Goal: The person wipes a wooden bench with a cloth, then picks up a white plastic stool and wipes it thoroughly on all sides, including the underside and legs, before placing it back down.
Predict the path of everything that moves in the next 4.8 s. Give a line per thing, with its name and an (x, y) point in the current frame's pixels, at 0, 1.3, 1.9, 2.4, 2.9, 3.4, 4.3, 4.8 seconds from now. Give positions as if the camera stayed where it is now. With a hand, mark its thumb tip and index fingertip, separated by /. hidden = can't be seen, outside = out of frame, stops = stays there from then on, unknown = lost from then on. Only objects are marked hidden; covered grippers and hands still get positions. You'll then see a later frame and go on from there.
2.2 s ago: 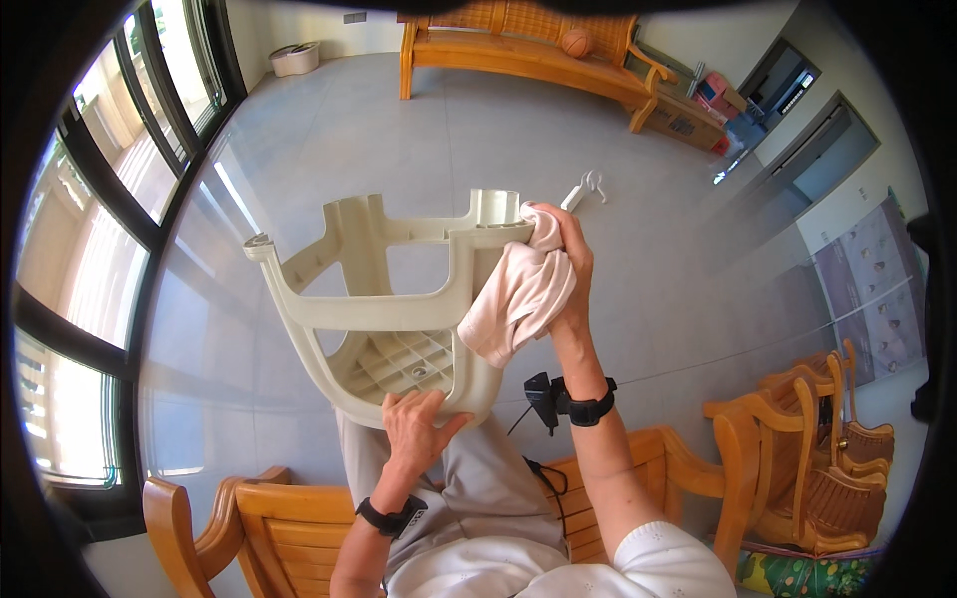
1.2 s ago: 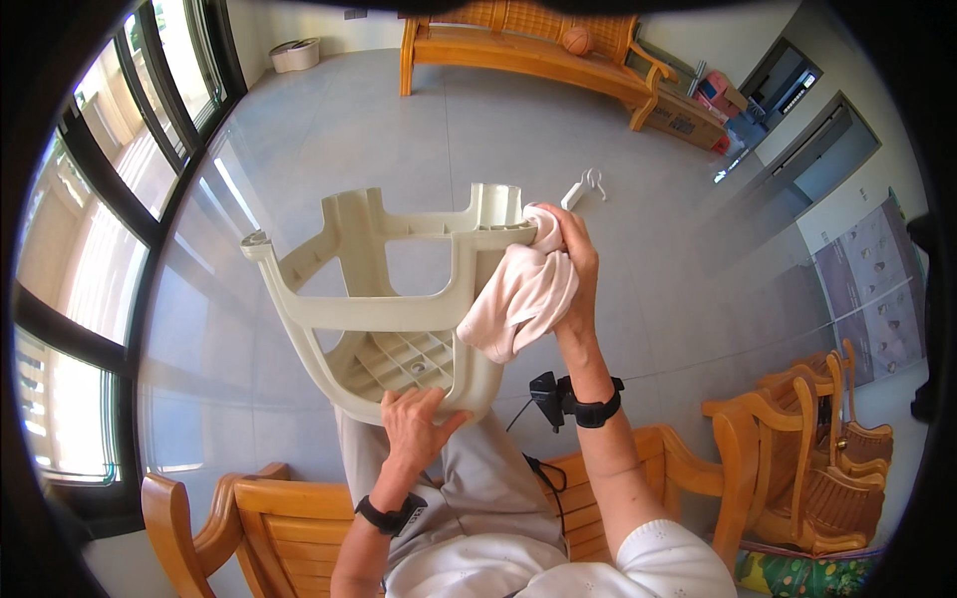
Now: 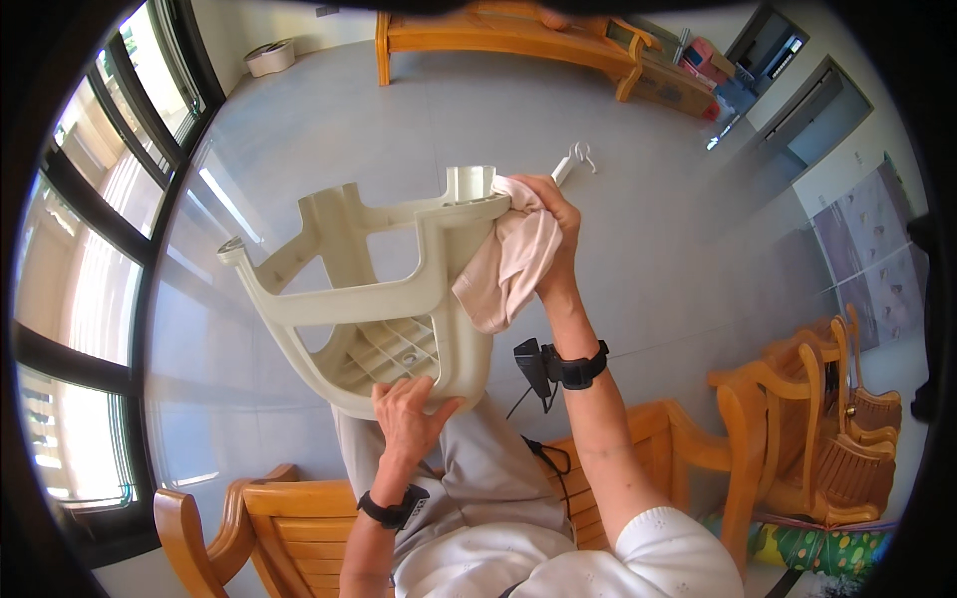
off-white plastic stool: (383, 299) (368, 293) (361, 291) (371, 290) (371, 289) (372, 290) (381, 287) (379, 288)
pale pink cloth: (510, 257) (480, 322) (463, 280) (472, 279) (474, 291) (489, 266) (485, 333) (466, 280)
left hand: (459, 400)/(431, 395) (449, 399)/(419, 389) (450, 399)/(430, 388) (458, 390)/(433, 381) (457, 389)/(435, 376) (462, 383)/(436, 376) (463, 375)/(439, 366) (461, 376)/(438, 365)
right hand: (496, 212)/(504, 179) (478, 295)/(482, 251) (461, 244)/(478, 215) (451, 270)/(449, 230) (467, 271)/(466, 237) (488, 223)/(494, 194) (481, 307)/(475, 277) (441, 281)/(434, 240)

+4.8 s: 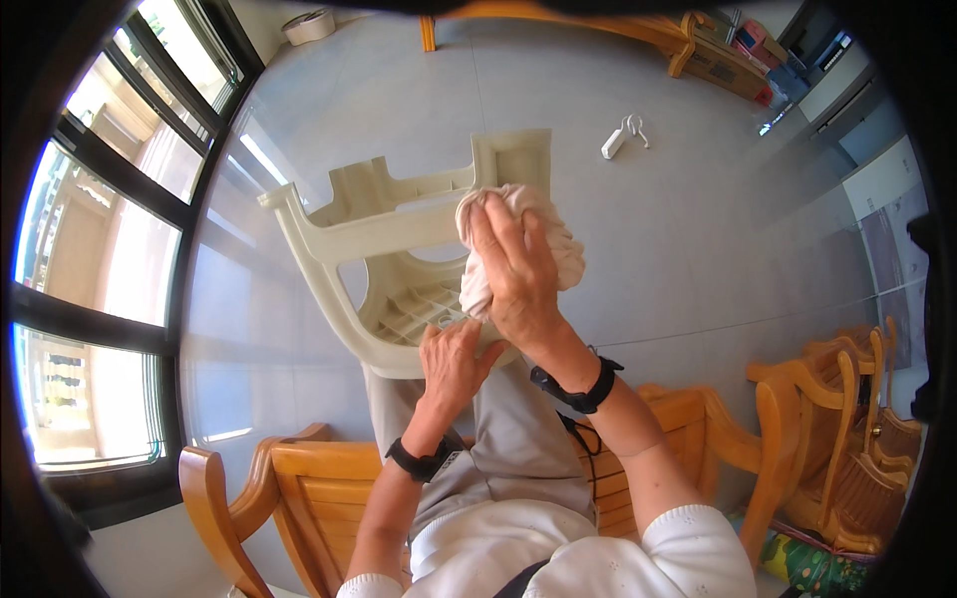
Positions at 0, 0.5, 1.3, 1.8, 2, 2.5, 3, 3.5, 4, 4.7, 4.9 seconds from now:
pale pink cloth: (511, 247) (494, 214) (519, 260) (509, 305) (510, 319) (603, 216) (494, 203) (508, 215) (458, 243) (494, 242) (516, 218)
left hand: (501, 345)/(478, 333) (507, 338)/(478, 331) (506, 347)/(481, 337) (469, 349)/(451, 338) (452, 359)/(427, 347) (434, 375)/(401, 370) (443, 366)/(394, 376) (404, 347)/(394, 355) (329, 295)/(369, 300) (330, 300)/(371, 297) (330, 292)/(367, 287)
right hand: (486, 247)/(479, 203) (493, 184)/(489, 137) (519, 222)/(523, 194) (481, 325)/(478, 291) (486, 362)/(485, 344) (622, 222)/(609, 175) (491, 221)/(486, 175) (504, 215)/(497, 197) (448, 255)/(455, 223) (496, 245)/(488, 214) (522, 217)/(520, 182)

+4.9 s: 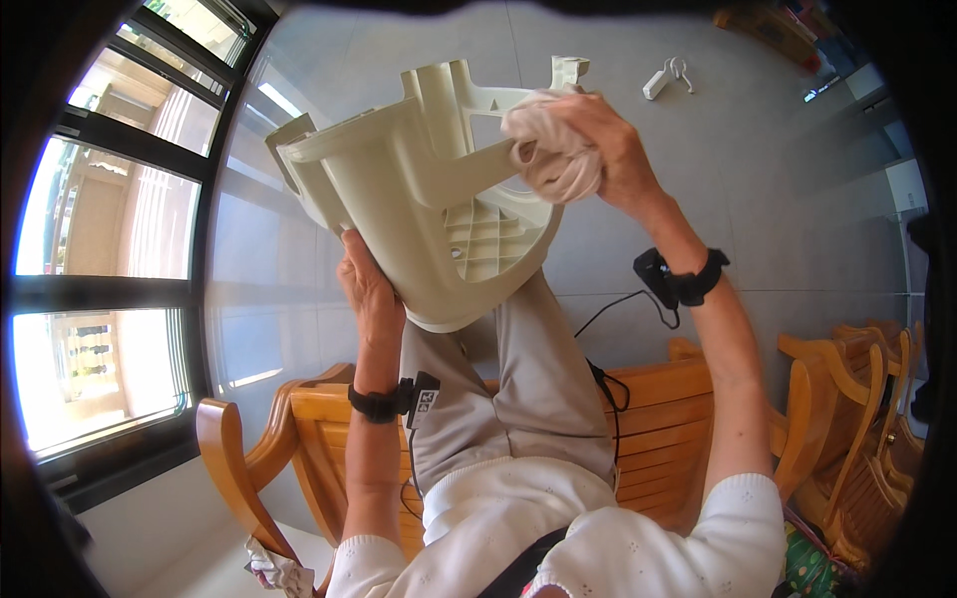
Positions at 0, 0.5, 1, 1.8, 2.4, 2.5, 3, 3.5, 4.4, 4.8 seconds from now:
off-white plastic stool: (434, 191) (407, 154) (386, 166) (372, 174) (360, 190) (362, 190) (385, 198) (426, 205) (430, 214) (423, 215)
pale pink cloth: (550, 147) (728, 116) (532, 265) (511, 156) (487, 140) (492, 114) (488, 238) (458, 119) (539, 109) (587, 114)
left hand: (341, 230)/(383, 223) (277, 219)/(313, 192) (325, 237)/(300, 226) (344, 249)/(315, 250) (336, 279)/(324, 280) (338, 282)/(328, 283) (344, 287)/(349, 306) (364, 286)/(366, 314) (354, 275)/(363, 287) (405, 313)/(378, 289)
right hand: (558, 146)/(555, 107) (833, 143)/(808, 104) (537, 263)/(536, 241) (502, 161)/(517, 147) (481, 136)/(493, 116) (484, 115)/(498, 97) (466, 274)/(461, 246) (451, 118)/(442, 66) (496, 89)/(490, 53) (542, 82)/(546, 57)

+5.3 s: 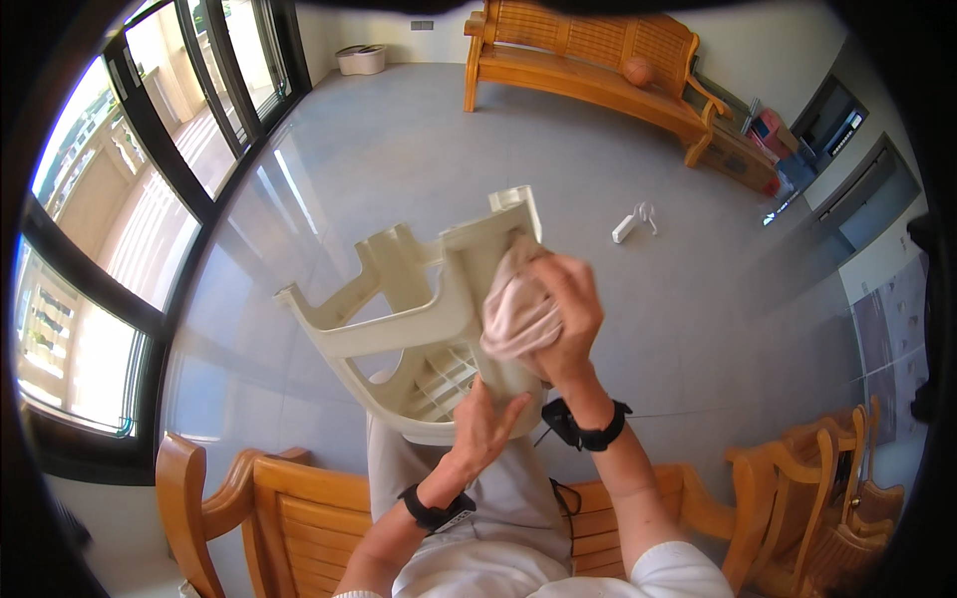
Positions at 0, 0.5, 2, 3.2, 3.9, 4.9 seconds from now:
off-white plastic stool: (426, 321) (424, 317) (422, 320) (425, 325) (421, 312) (408, 337)
pale pink cloth: (520, 306) (489, 305) (488, 379) (501, 364) (478, 345) (443, 337)
left hand: (525, 395)/(500, 366) (518, 382)/(492, 359) (514, 395)/(497, 368) (515, 409)/(502, 378) (492, 395)/(470, 364) (502, 407)/(472, 397)
right hand: (508, 309)/(529, 275) (478, 314)/(491, 252) (489, 375)/(477, 342) (494, 361)/(501, 315) (476, 338)/(479, 283) (440, 327)/(441, 266)

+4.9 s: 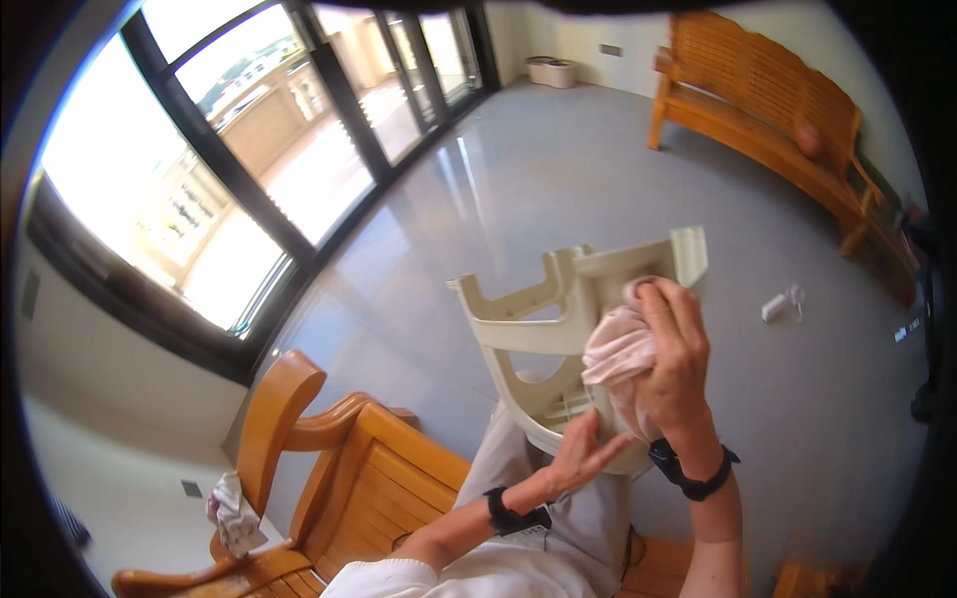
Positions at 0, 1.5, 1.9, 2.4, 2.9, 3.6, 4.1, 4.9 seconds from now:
off-white plastic stool: (571, 344) (589, 342) (572, 348) (598, 349) (584, 353) (596, 352) (610, 334) (594, 352)
pale pink cloth: (621, 350) (637, 403) (625, 373) (730, 361) (651, 307) (738, 274) (655, 382) (698, 347)
left hand: (631, 435)/(606, 417) (627, 443)/(623, 409) (634, 438)/(617, 412) (642, 446)/(627, 417) (635, 448)/(624, 419) (631, 456)/(613, 440) (614, 460)/(610, 428) (645, 485)/(636, 459)
right hand: (619, 340)/(639, 287) (631, 392)/(653, 348) (620, 362)/(642, 313) (773, 328)/(766, 305) (666, 313)/(686, 263) (756, 246)/(751, 235) (649, 345)/(678, 306) (726, 321)/(730, 302)

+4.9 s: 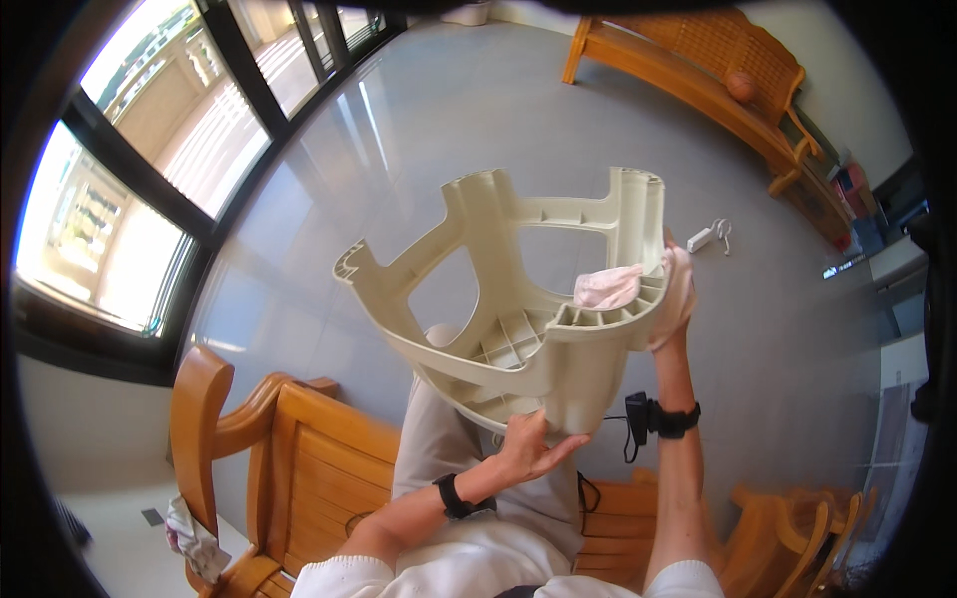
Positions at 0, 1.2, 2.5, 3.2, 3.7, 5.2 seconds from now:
off-white plastic stool: (511, 302) (530, 309) (504, 283) (518, 285) (516, 290) (526, 295)
pale pink cloth: (628, 290) (576, 383) (710, 279) (492, 233) (528, 249) (530, 265)
left hand: (585, 440)/(571, 413) (393, 343)/(439, 328) (426, 339)/(420, 335) (436, 355)/(428, 348) (425, 355)/(419, 349) (428, 365)/(419, 355)
right hand: (658, 263)/(661, 242) (670, 353)/(636, 369) (764, 226)/(726, 200) (494, 183)/(497, 151) (541, 213)/(541, 172) (540, 219)/(533, 154)

